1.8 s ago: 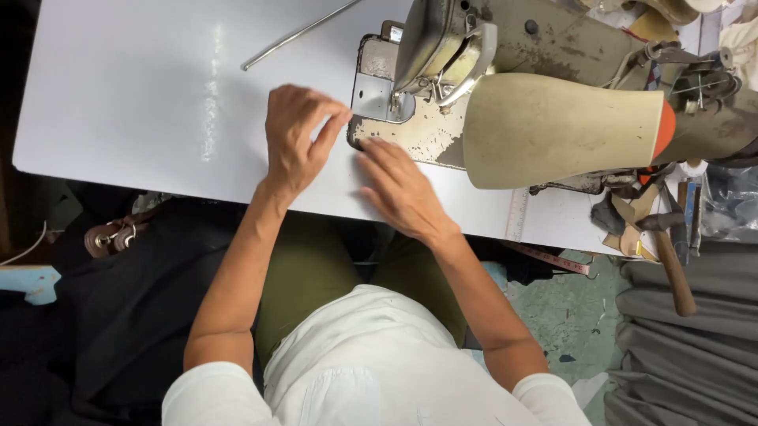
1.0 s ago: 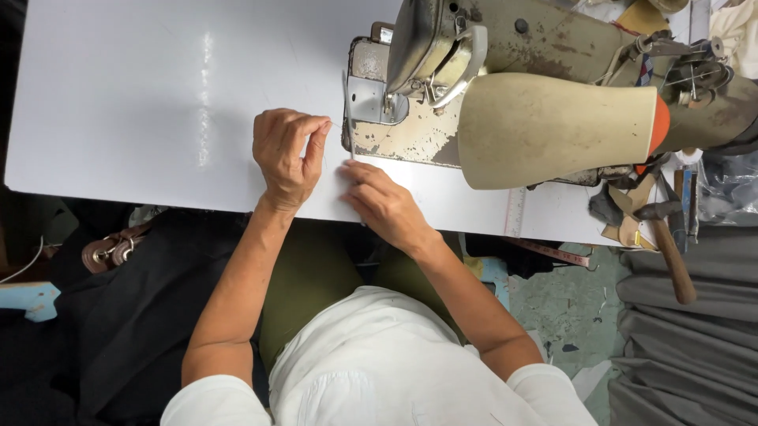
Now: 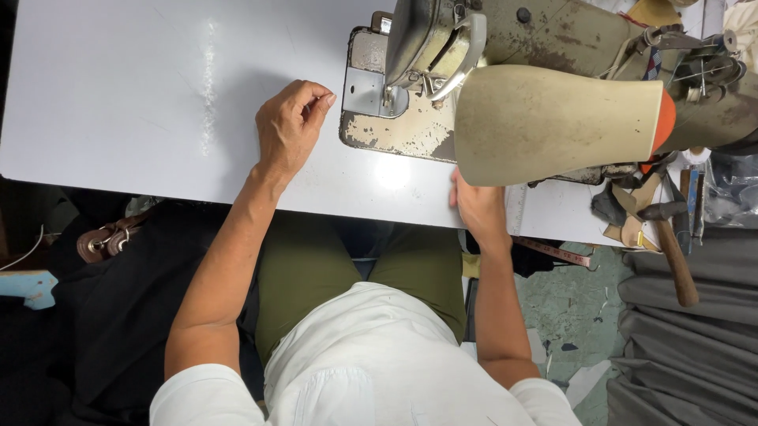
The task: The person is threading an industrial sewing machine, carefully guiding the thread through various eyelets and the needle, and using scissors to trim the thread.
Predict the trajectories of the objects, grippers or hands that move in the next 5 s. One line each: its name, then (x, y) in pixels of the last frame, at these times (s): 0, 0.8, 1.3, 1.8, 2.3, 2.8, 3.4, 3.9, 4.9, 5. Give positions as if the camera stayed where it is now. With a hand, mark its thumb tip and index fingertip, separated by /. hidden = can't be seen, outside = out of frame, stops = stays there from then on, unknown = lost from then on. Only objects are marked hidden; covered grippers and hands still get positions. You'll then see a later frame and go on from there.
fine sewing thread: (338, 96) (334, 94) (336, 98) (335, 95) (333, 97) (333, 96) (334, 105) (347, 108) (350, 113) (351, 112)
left hand: (328, 96)/(324, 105) (328, 90)/(320, 98) (328, 93)/(322, 100) (327, 93)/(323, 105) (325, 93)/(320, 103) (322, 90)/(318, 102) (324, 98)/(319, 110) (339, 105)/(331, 111) (346, 113)/(339, 117) (346, 111)/(338, 115)
right hand: (466, 174)/(462, 191) (452, 134)/(450, 156) (452, 134)/(448, 154) (450, 138)/(458, 125) (451, 141)/(458, 128) (459, 137)/(461, 128) (457, 136)/(451, 134) (449, 139)/(450, 119) (449, 138)/(449, 138) (448, 139)/(450, 140)

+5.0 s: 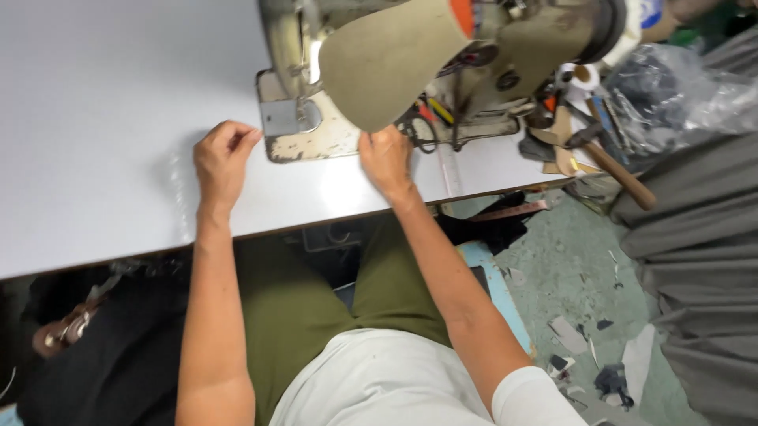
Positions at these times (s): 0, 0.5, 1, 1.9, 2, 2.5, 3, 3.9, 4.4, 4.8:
right hand: (365, 132)/(368, 134) (368, 132)/(369, 131) (369, 132)/(369, 126) (368, 135)/(367, 129) (368, 134)/(367, 128) (369, 134)/(367, 127) (369, 134)/(368, 129) (368, 132)/(374, 141) (388, 150)/(387, 155) (535, 139)/(526, 146)

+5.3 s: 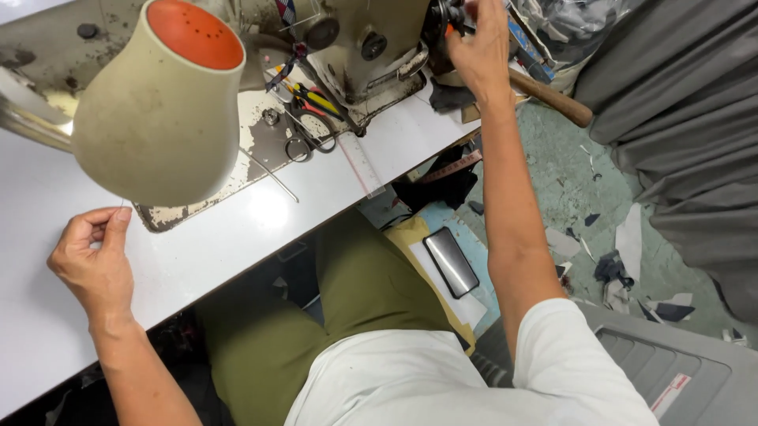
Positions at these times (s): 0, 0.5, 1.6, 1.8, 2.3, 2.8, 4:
fine sewing thread: (123, 202) (125, 205) (123, 204) (126, 208) (130, 209) (133, 206) (111, 215)
left hand: (123, 211)/(119, 216) (126, 212)/(121, 215) (124, 211)/(119, 215) (123, 214)/(119, 218) (127, 215)/(124, 219) (130, 213)/(125, 218) (106, 225)/(109, 232)
right hand: (453, 34)/(460, 11) (459, 57)/(460, 45) outside/(470, 12) (443, 0)/(463, 12) (450, 18)/(455, 9) (469, 64)/(477, 32) (292, 160)/(283, 169)

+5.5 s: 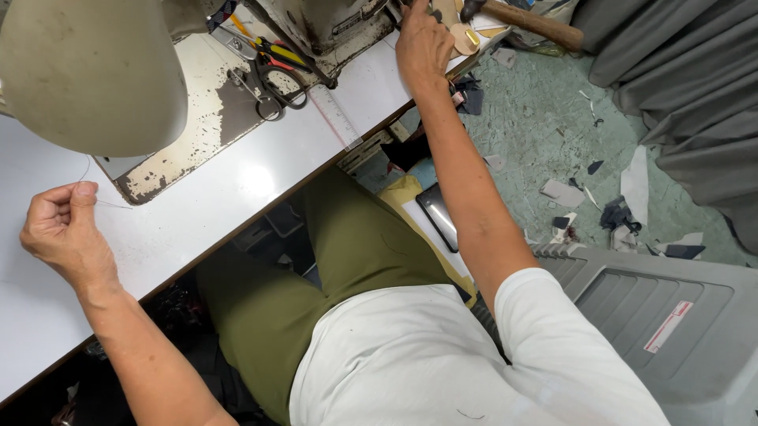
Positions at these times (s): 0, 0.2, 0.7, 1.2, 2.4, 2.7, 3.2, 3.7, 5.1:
fine sewing thread: (86, 173) (92, 177) (87, 177) (83, 176) (80, 182) (79, 181) (65, 187) (64, 192) (75, 181)
left hand: (85, 185)/(84, 188) (85, 185)/(84, 188) (83, 184)/(83, 189) (83, 184)/(81, 190) (75, 186)/(76, 193) (73, 188)/(74, 193) (66, 189)/(68, 194) (61, 193)/(68, 201) (69, 184)/(75, 192)

